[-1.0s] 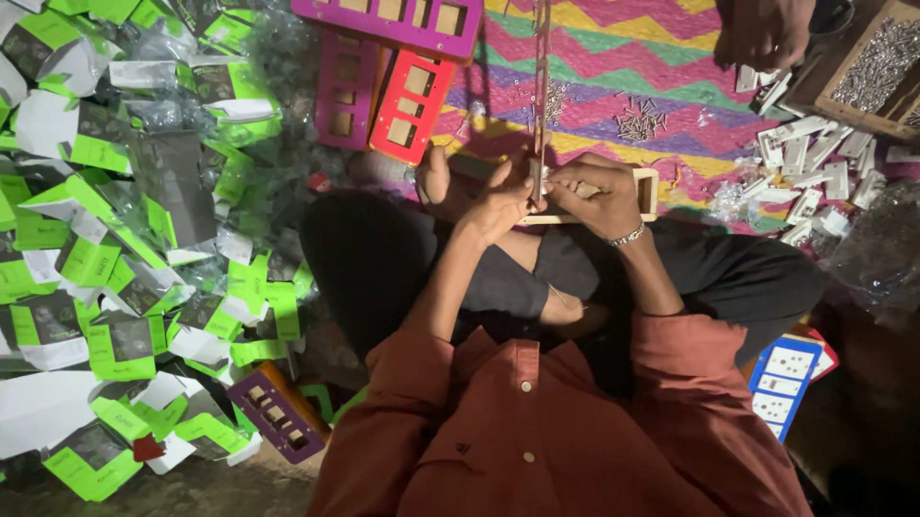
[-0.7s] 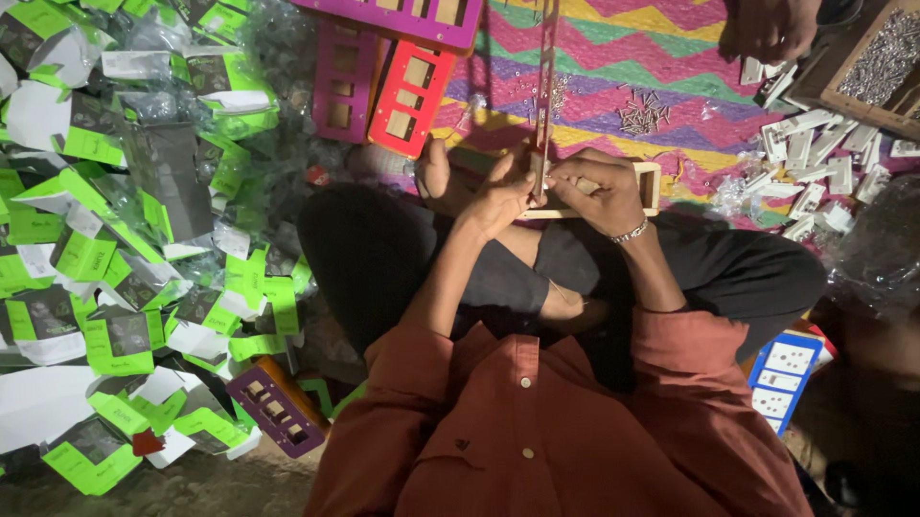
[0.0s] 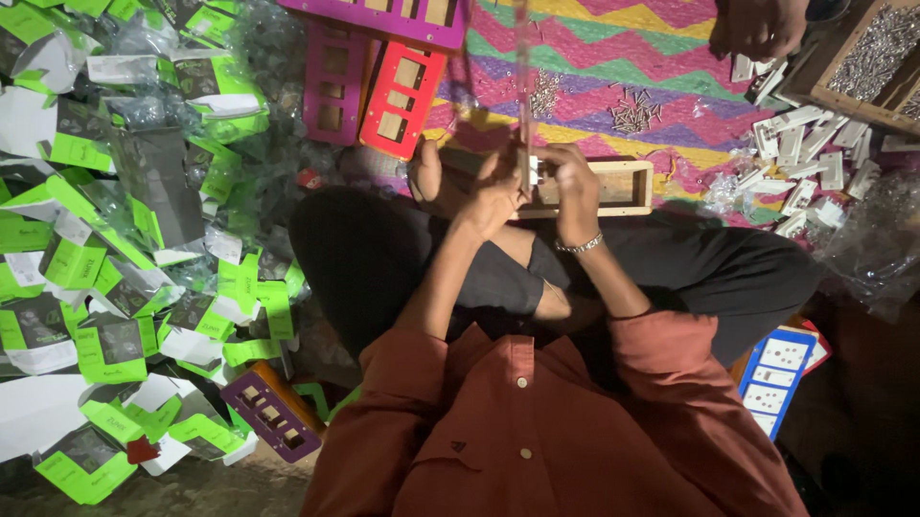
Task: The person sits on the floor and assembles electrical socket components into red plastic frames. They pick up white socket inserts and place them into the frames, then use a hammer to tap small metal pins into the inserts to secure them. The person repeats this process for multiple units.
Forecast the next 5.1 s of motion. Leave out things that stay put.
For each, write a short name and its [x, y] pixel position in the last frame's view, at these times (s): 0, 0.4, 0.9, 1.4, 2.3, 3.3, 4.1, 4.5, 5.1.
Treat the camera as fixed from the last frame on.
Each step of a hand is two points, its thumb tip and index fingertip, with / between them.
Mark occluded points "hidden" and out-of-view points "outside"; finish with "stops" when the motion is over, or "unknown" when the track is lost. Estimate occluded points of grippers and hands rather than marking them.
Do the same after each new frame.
red plastic frame: [523, 86] [538, 94] [522, 99] [529, 104] [528, 97] [602, 158] [601, 142] stops
white socket insert: [533, 171] [540, 179] [526, 173] [533, 171] [523, 181] [531, 196] stops
white switch insert: hidden hidden hidden hidden hidden hidden [761, 139] [788, 128] [546, 178]
left hand: [527, 175]/[528, 133] [527, 177]/[530, 143] [522, 179]/[534, 136] [524, 178]/[536, 142] [524, 176]/[528, 147] [545, 211]/[542, 139] [547, 202]/[537, 137] [545, 204]/[535, 136] [540, 205]/[539, 140]
right hand: [553, 166]/[543, 158] [553, 160]/[548, 170] [547, 161]/[541, 166] [544, 165]/[542, 167] [542, 170]/[538, 167] [731, 123]/[755, 98] [741, 137]/[753, 120] [754, 109]/[759, 124] [537, 200]/[558, 171]

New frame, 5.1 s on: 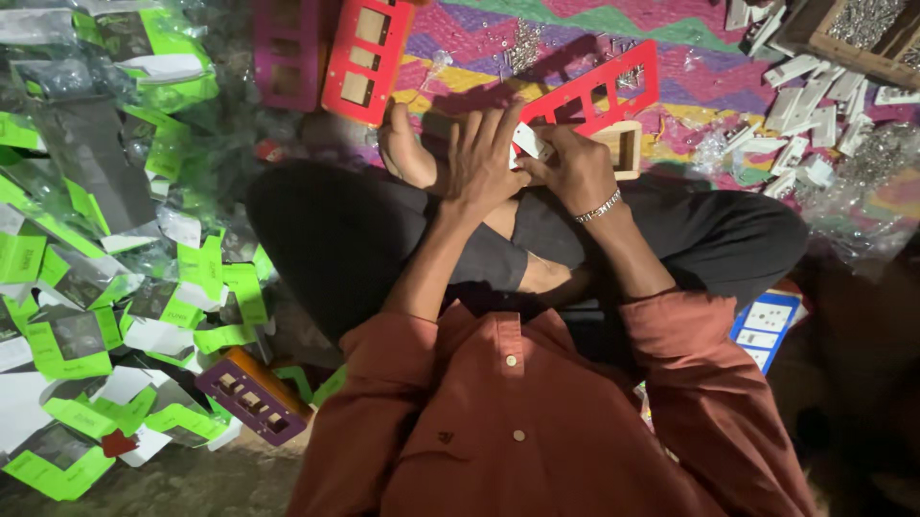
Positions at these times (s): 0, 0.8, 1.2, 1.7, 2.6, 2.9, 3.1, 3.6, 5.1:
red plastic frame: [582, 102] [589, 99] [562, 58] [560, 58] [572, 69] [586, 74] [600, 85] [607, 102] [605, 122]
white socket insert: [513, 157] [508, 144] [495, 132] [498, 134] [508, 135] [512, 143] [522, 151] [527, 157] [532, 162]
white switch insert: [528, 139] [531, 132] [513, 109] [512, 114] [525, 120] [529, 120] [539, 132] [546, 142] [549, 149]
left hand: [522, 169]/[520, 97] [534, 164]/[513, 86] [523, 132]/[493, 89] [523, 136]/[492, 92] [534, 146]/[501, 97] [539, 151]/[511, 96] [545, 154]/[523, 97] [544, 168]/[539, 109] [547, 175]/[543, 111]
right hand: [519, 164]/[540, 131] [603, 132]/[600, 115] [664, 96]/[659, 88] [600, 74]/[602, 56] [612, 130]/[613, 133] [572, 145]/[580, 146] [590, 144]/[600, 143] [574, 133]/[576, 132] [553, 146]/[560, 132]

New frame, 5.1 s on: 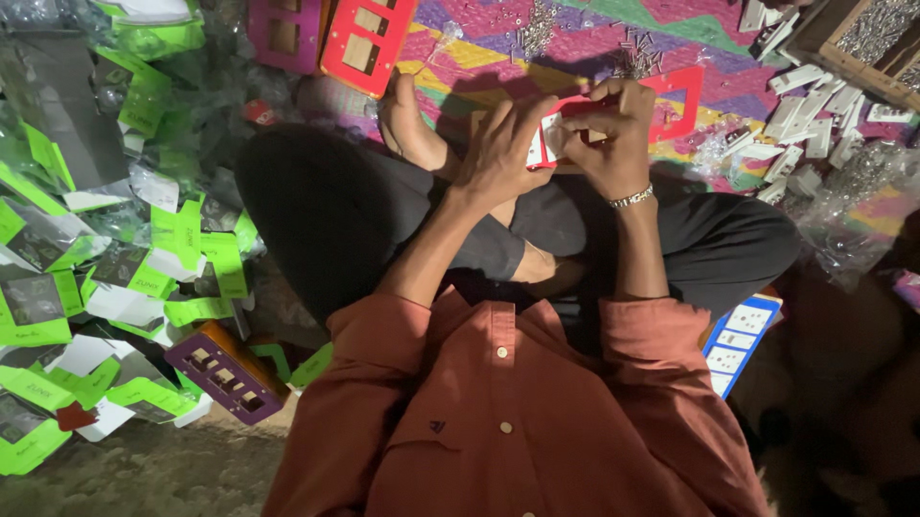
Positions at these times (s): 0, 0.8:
right hand: [557, 135]/[565, 121] [555, 122]/[583, 80]

